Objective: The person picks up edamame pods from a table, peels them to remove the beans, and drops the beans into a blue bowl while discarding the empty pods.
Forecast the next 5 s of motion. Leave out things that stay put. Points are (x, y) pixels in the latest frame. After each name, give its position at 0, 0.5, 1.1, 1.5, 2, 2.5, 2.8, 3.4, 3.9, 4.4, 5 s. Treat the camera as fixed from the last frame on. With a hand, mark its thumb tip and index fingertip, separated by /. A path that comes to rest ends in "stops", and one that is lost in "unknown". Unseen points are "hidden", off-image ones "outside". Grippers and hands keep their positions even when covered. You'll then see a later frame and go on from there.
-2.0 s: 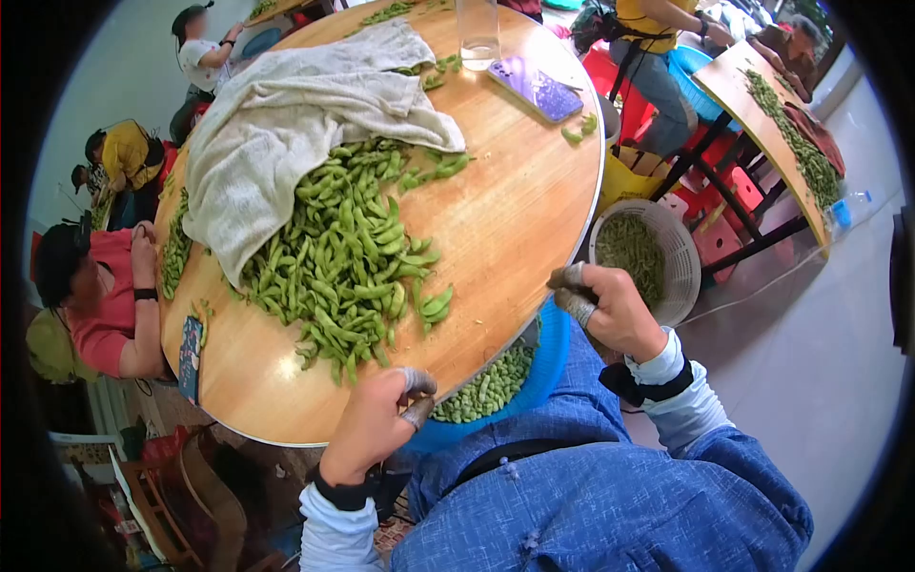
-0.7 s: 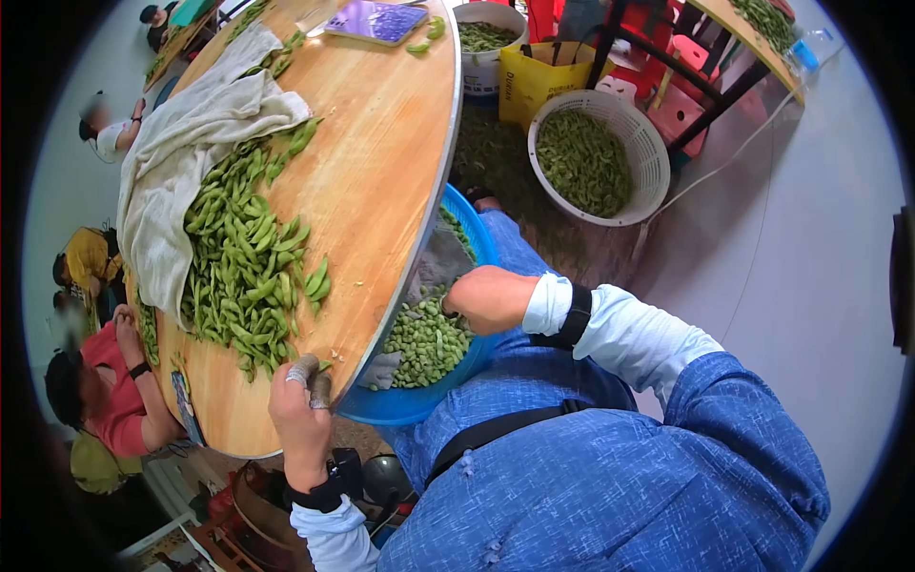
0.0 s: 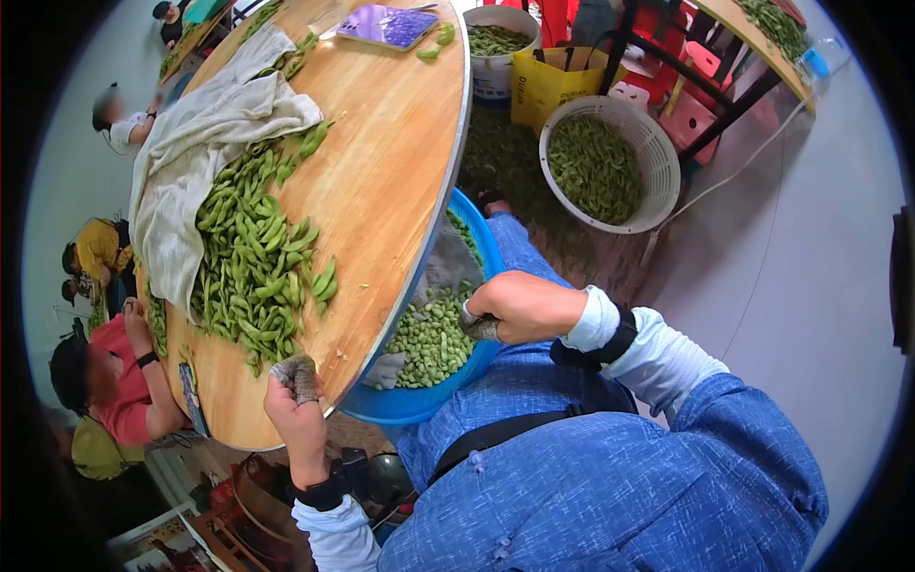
green edamame pod: (300, 363) (405, 347) hidden hidden hidden hidden hidden hidden hidden hidden hidden
green edamame pod: hidden hidden hidden hidden hidden (306, 326) (305, 326) (284, 337) (307, 348) (313, 344) (313, 338)
left hand: (307, 367)/(307, 363) (410, 373)/(381, 346) (318, 286)/(307, 285) (319, 300)/(314, 296) (300, 318)/(293, 314) (299, 342)/(293, 324) (294, 341)/(293, 325) (297, 361)/(276, 352) (308, 357)/(318, 355) (314, 355)/(315, 345) (315, 352)/(309, 343)
right hand: (493, 328)/(486, 322) (408, 366)/(392, 348) (560, 147)/(547, 141) (374, 275)/(370, 251) (320, 318)/(303, 280) unknown

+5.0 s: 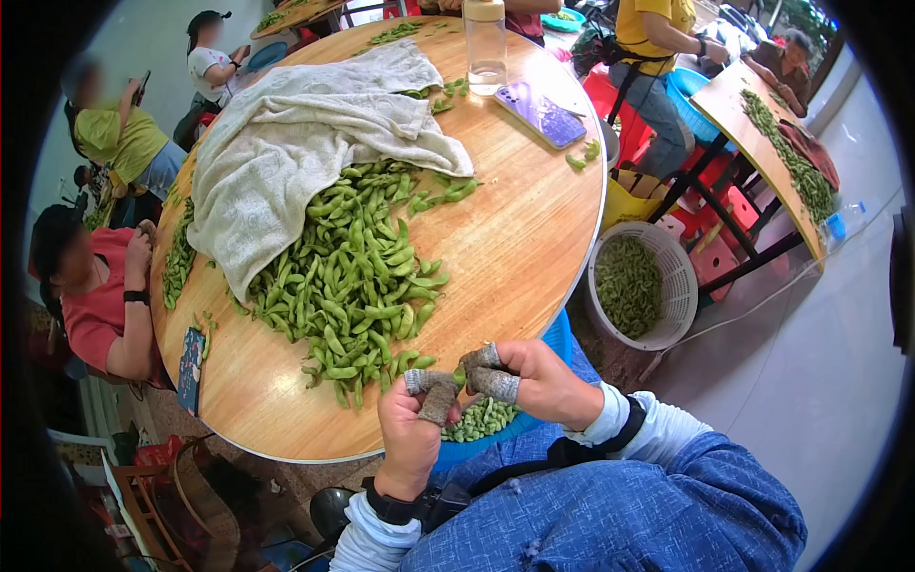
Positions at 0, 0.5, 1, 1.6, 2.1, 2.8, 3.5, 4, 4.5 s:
green edamame pod: hidden hidden hidden hidden hidden hidden (435, 380) (455, 371) (459, 375)
left hand: (452, 390)/(447, 380) (453, 388)/(447, 376) (467, 400)/(454, 387) (450, 392)/(453, 383) (453, 402)/(454, 385) (428, 375)/(416, 356) (426, 381)/(425, 362) (449, 385)/(431, 351) (453, 388)/(434, 356)
right hand: (473, 383)/(463, 380) (467, 382)/(460, 381) (466, 387)/(456, 386) (470, 393)/(465, 385) (468, 395)/(462, 383) (639, 280)/(636, 266) (464, 383)/(449, 366) (469, 378)/(457, 377) (469, 375)/(460, 379)

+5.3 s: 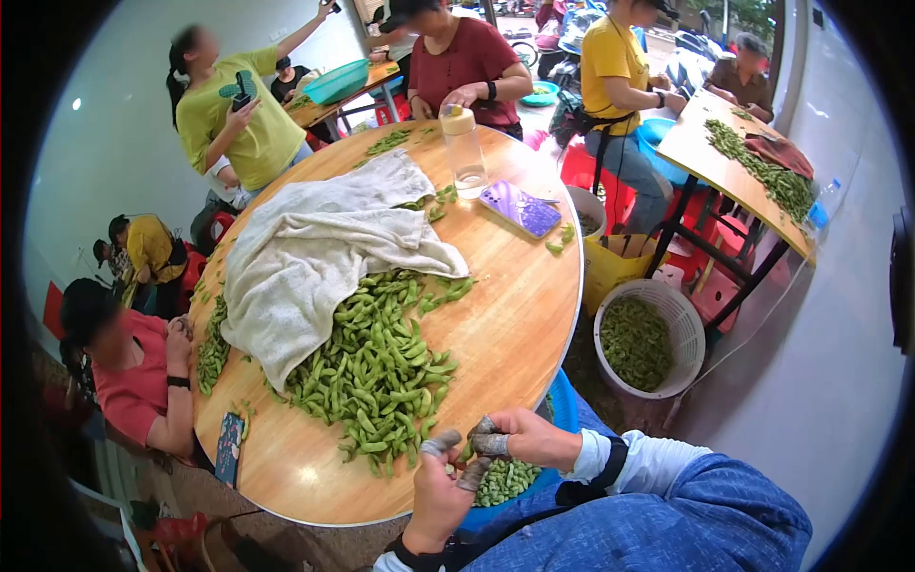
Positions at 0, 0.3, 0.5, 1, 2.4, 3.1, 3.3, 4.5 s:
left hand: (476, 461)/(458, 441) (481, 468)/(464, 453) (469, 466)/(469, 461) (462, 471)/(467, 457) (441, 444)/(450, 437) (465, 453)/(467, 450) (472, 465)/(472, 459) (462, 463)/(471, 460)
right hand: (477, 445)/(474, 450) (480, 452)/(474, 455) (480, 459)/(473, 460) (484, 469)/(473, 460) (484, 444)/(468, 433) stops

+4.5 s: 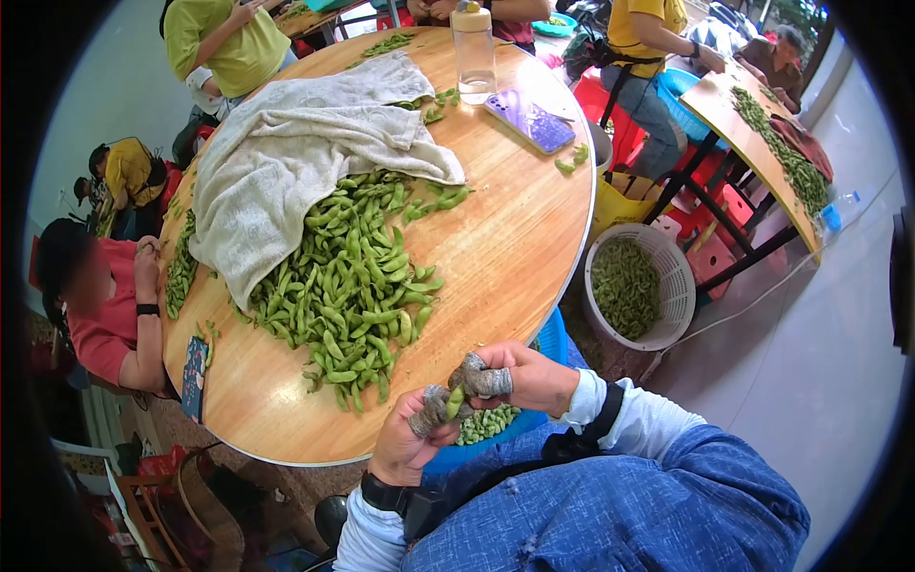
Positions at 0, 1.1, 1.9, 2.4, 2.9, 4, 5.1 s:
green edamame pod: (455, 402) (442, 386) hidden hidden hidden hidden hidden
left hand: (443, 406)/(452, 403) (422, 386)/(442, 408) (434, 392)/(439, 378) (431, 379)/(450, 376) (457, 388)/(454, 371) (473, 403)/(474, 391) (457, 388)/(454, 379)
right hand: (469, 380)/(464, 387) (460, 387)/(446, 385) (451, 398)/(450, 392) (470, 357)/(465, 365) (466, 366)/(450, 366) (468, 382)/(456, 374) (469, 373)/(459, 364)

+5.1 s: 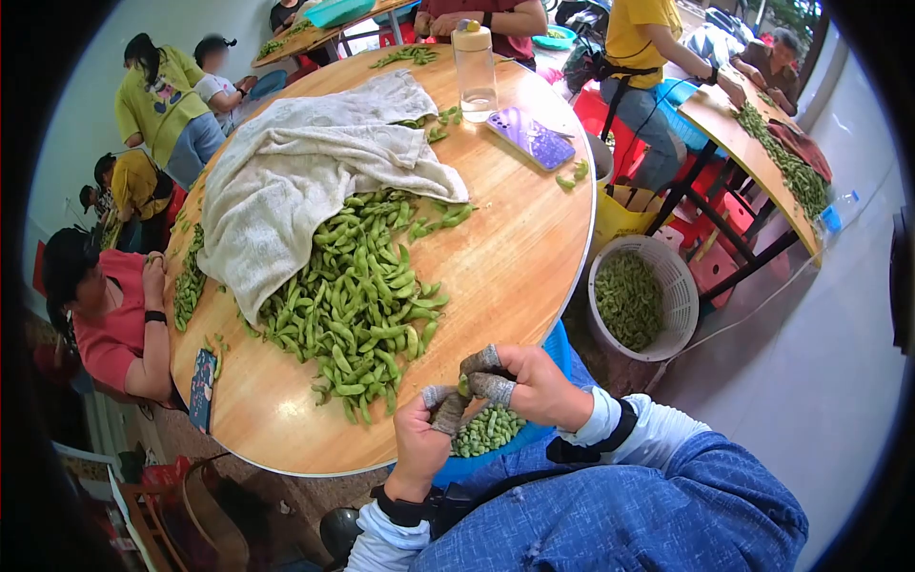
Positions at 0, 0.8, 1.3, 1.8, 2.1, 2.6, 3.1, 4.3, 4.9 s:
split edamame pod: hidden hidden hidden hidden (456, 392) (448, 402) (448, 396) (477, 382) (541, 291)
left hand: (462, 400)/(460, 391) (471, 414)/(471, 407) (482, 412)/(458, 394) (457, 411)/(456, 389) (465, 405)/(455, 391) (446, 409)/(453, 395) (448, 403)/(447, 386) (432, 393)/(443, 388) (462, 406)/(462, 402)
right hand: (474, 385)/(464, 376) (473, 391)/(463, 397) (478, 384)/(466, 387) (476, 388)/(465, 389) (470, 392)/(457, 390) (463, 407)/(458, 395) (462, 393)/(453, 387) (489, 375)/(474, 366) (490, 390)/(475, 385)

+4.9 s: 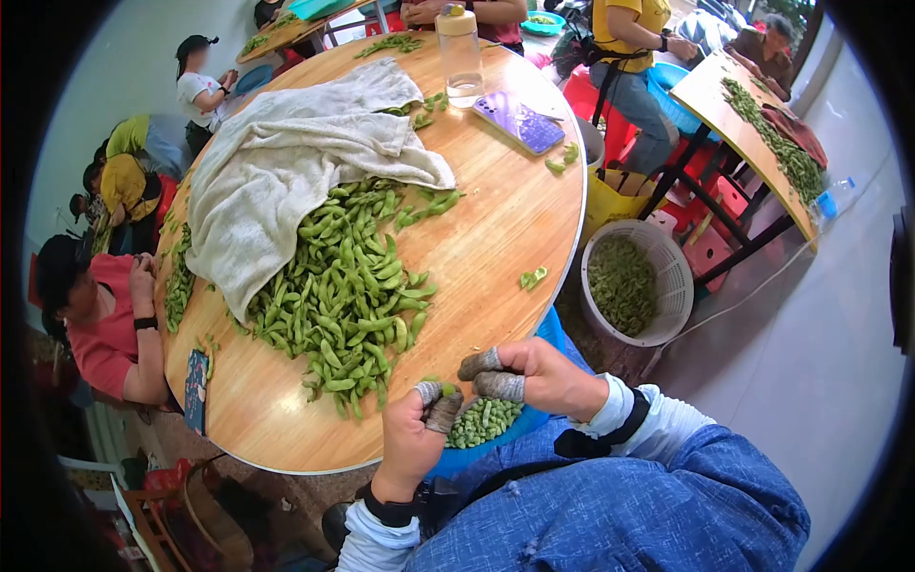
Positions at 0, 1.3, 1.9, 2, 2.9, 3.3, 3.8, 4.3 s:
right hand: (480, 383)/(465, 377) (462, 391)/(454, 387) (468, 388)/(460, 390) (471, 390)/(463, 392) (466, 391)/(457, 389) (465, 393)/(456, 396) (462, 397)/(453, 392) (461, 401)/(452, 389)

